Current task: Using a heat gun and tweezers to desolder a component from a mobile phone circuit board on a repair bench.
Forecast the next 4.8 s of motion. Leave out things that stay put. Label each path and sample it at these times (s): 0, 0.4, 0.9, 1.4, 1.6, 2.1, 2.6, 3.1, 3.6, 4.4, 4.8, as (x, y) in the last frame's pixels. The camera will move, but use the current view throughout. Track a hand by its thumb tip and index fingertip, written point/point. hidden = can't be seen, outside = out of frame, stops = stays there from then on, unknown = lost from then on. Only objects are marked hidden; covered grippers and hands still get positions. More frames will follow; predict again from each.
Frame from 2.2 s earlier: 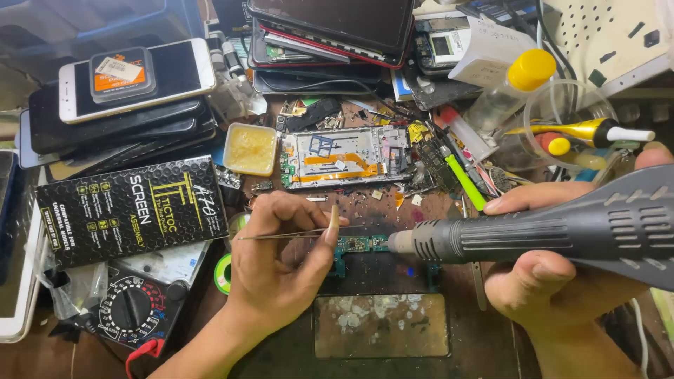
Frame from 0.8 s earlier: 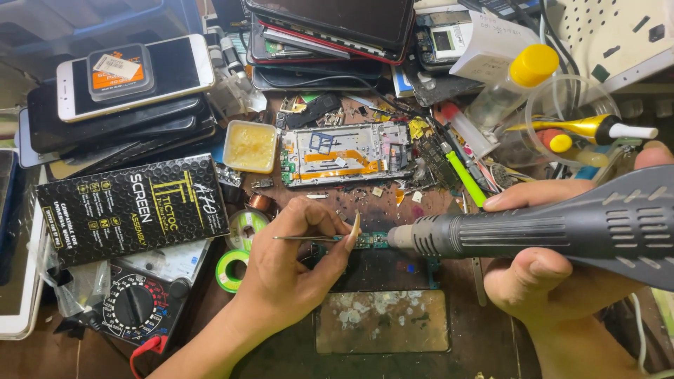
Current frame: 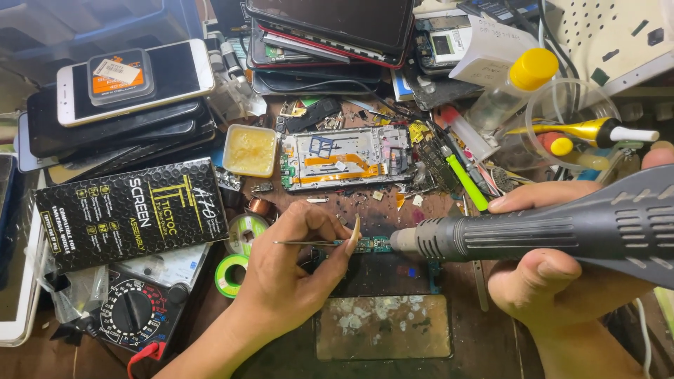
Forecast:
metal tweezers: (313, 243) (317, 244) (324, 246) (325, 246) (326, 246) (324, 250) stops
left hand: (351, 242)/(331, 236) (354, 244)/(333, 240) (357, 245)/(336, 244) (356, 246)/(339, 245) (357, 246)/(340, 243) (357, 248)/(340, 247) (355, 247)/(337, 253) stops
right hand: (538, 239)/(666, 172) (533, 243)/(669, 178) (532, 239)/(635, 187) (534, 241)/(672, 178) (540, 242)/(673, 174) (539, 239)/outside (537, 241)/(666, 168) (546, 243)/outside (545, 244)/outside (529, 240)/(634, 178) (533, 239)/(659, 170)

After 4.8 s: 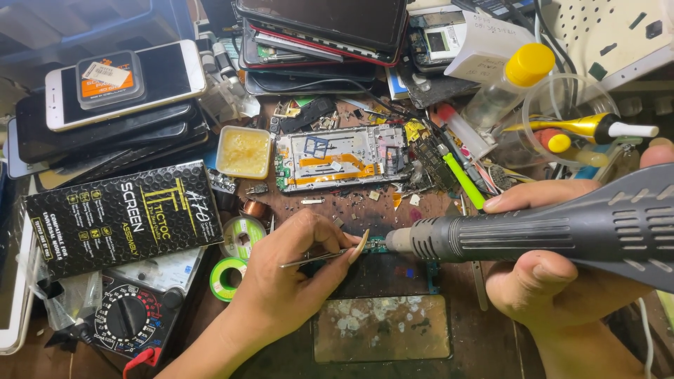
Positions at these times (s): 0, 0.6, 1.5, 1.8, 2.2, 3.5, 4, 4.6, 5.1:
dark grey heat gun: (550, 233) (551, 233) (551, 233) (553, 233) (564, 229) (593, 215) (589, 214) (574, 218) (561, 219)
metal tweezers: (319, 258) (319, 258) (320, 259) (320, 259) (308, 254) (320, 231) (320, 231) (293, 248) (308, 252)
left hand: (353, 251)/(334, 255) (354, 252)/(333, 256) (355, 253)/(334, 256) (354, 252)/(335, 256) (349, 246)/(331, 250) (351, 228)/(322, 227) (352, 229)/(323, 228) (339, 235)/(318, 236) (350, 246)/(331, 241)
right hand: (531, 240)/(659, 167) (531, 240)/(668, 169) (539, 242)/outside (540, 244)/(672, 172) (586, 234)/(541, 234) (664, 225)/(575, 207) (655, 224)/(577, 210) (607, 227)/(552, 218) (555, 233)/(665, 142)

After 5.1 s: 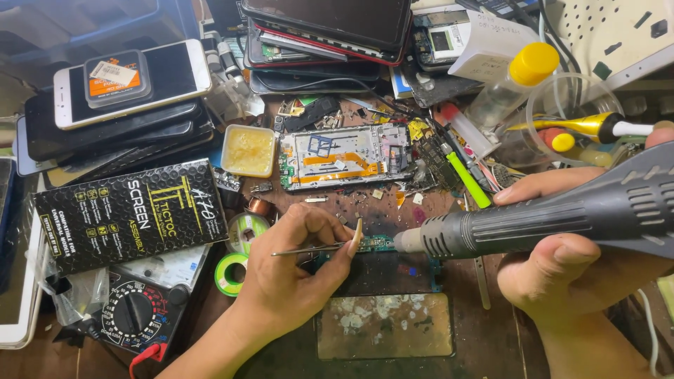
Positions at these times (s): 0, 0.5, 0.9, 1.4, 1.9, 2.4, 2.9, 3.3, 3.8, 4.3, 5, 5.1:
right hand: (558, 231)/(667, 141) (551, 220)/(521, 215) (545, 221)/(518, 228) (552, 231)/(605, 176) (553, 231)/(560, 178) (553, 235)/(638, 145) (552, 234)/(664, 144) (556, 237)/(669, 144) (553, 232)/(645, 142) (546, 228)/(517, 219) (551, 231)/(650, 140) (550, 228)/(648, 145)

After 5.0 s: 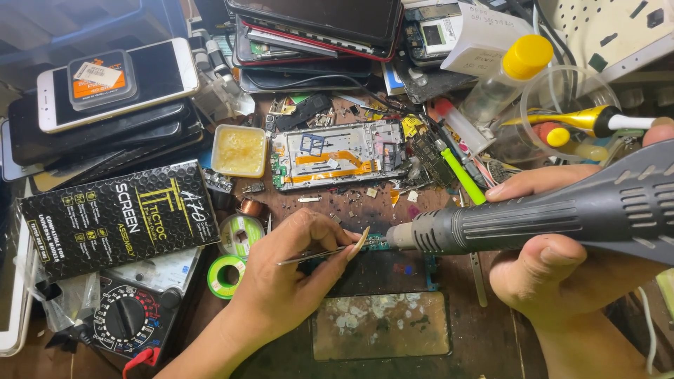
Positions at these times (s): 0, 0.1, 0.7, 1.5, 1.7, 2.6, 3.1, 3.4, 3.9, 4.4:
dark grey heat gun: (555, 215) (555, 215) (556, 215) (556, 215) (556, 215) (574, 210) (583, 208) (580, 209) (578, 209) (559, 215)
metal tweezers: (316, 255) (316, 255) (316, 255) (316, 255) (317, 255) (309, 250) (321, 237) (322, 235) (321, 236) (302, 253)
left hand: (352, 249)/(336, 246) (353, 249)/(335, 247) (352, 249)/(334, 249) (351, 250)/(334, 250) (351, 250)/(334, 249) (348, 242)/(330, 244) (356, 230)/(335, 233) (357, 229)/(336, 232) (356, 229)/(335, 232) (345, 243)/(329, 241)
right hand: (544, 231)/(646, 135) (542, 228)/(644, 141) (549, 232)/(648, 136) (548, 230)/(643, 139) (551, 236)/(662, 140) (601, 225)/(561, 201) (647, 222)/(575, 203) (645, 223)/(576, 206) (639, 222)/(559, 207) (559, 220)/(635, 140)

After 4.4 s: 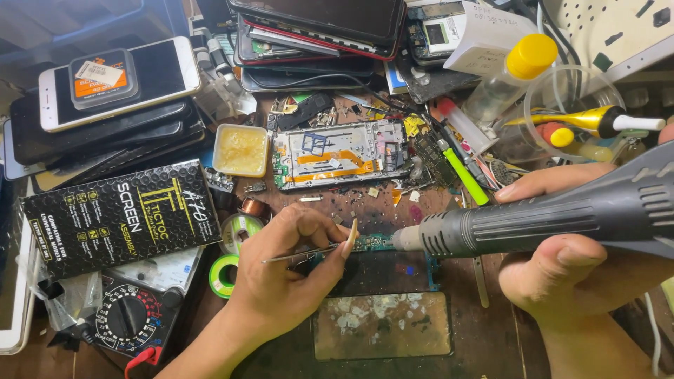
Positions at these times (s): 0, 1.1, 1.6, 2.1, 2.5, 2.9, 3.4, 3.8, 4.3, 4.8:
dark grey heat gun: (563, 216) (556, 215) (558, 215) (558, 215) (559, 215) (559, 215) (561, 216) (565, 214) (586, 210) (582, 210)
metal tweezers: (303, 253) (318, 255) (318, 255) (318, 254) (318, 254) (318, 254) (318, 254) (314, 254) (319, 244) (329, 239)
left hand: (347, 243)/(331, 241) (352, 250)/(334, 250) (354, 249)/(336, 251) (353, 248)/(333, 250) (353, 248)/(333, 252) (353, 248)/(333, 250) (355, 248)/(332, 252) (352, 245)/(333, 250) (354, 237)/(336, 239) (362, 234)/(342, 235)
right hand: (564, 222)/(641, 141) (547, 228)/(622, 148) (548, 225)/(508, 222) (549, 230)/(551, 184) (549, 229)/(584, 175) (553, 232)/(649, 143) (552, 231)/(647, 144) (557, 217)/(595, 172) (634, 217)/(547, 203) (623, 219)/(556, 208)

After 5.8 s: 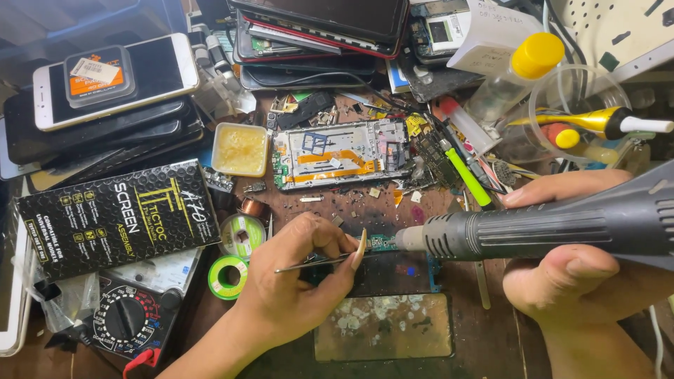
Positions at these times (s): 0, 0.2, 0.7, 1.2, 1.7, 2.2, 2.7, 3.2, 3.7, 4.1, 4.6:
dark grey heat gun: (566, 230) (559, 230) (557, 230) (557, 230) (556, 232) (561, 229) (558, 230) (561, 230) (561, 229) (560, 229) (545, 229)
left hand: (355, 254)/(333, 258) (356, 255)/(334, 257) (357, 253)/(336, 255) (358, 252)/(337, 253) (358, 250)/(338, 250) (358, 253)/(337, 252) (359, 252)/(339, 253) (358, 251)/(340, 252) (359, 252)/(339, 251) (358, 252)/(338, 249) (345, 244)/(329, 242)
right hand: (581, 234)/(531, 239) (565, 233)/(528, 238) (556, 243)/(673, 146) (554, 241)/(581, 174) (548, 236)/(668, 147) (557, 247)/(671, 148) (550, 247)/outside (561, 248)/outside (550, 239)/(659, 152) (551, 242)/(646, 155) (564, 238)/(517, 233)

